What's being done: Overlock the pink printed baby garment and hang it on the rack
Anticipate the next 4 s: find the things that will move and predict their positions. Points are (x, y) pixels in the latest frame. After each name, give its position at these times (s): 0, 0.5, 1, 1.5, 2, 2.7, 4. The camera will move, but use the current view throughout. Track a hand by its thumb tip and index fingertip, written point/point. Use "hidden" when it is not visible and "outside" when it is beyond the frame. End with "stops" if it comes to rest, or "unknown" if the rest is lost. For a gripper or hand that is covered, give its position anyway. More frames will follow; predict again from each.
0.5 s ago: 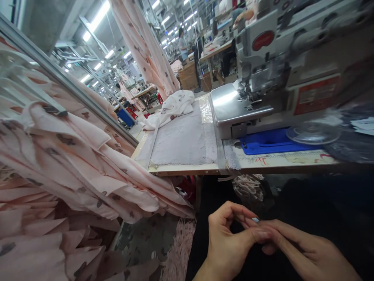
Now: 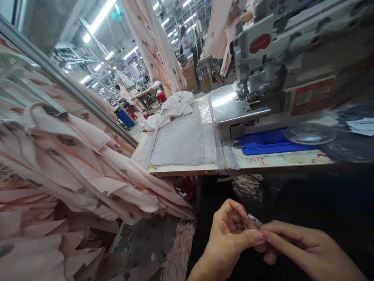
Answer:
left hand: (274, 243)/(242, 218) (265, 227)/(250, 220) (261, 219)/(256, 218) (276, 231)/(249, 216) (274, 239)/(244, 216) (261, 218)/(245, 214) (263, 231)/(243, 222)
right hand: (258, 230)/(263, 249) (257, 223)/(252, 241) (260, 221)/(251, 219) (260, 224)/(250, 226) (257, 220)/(256, 240) (256, 216)/(252, 234) (257, 225)/(254, 237)

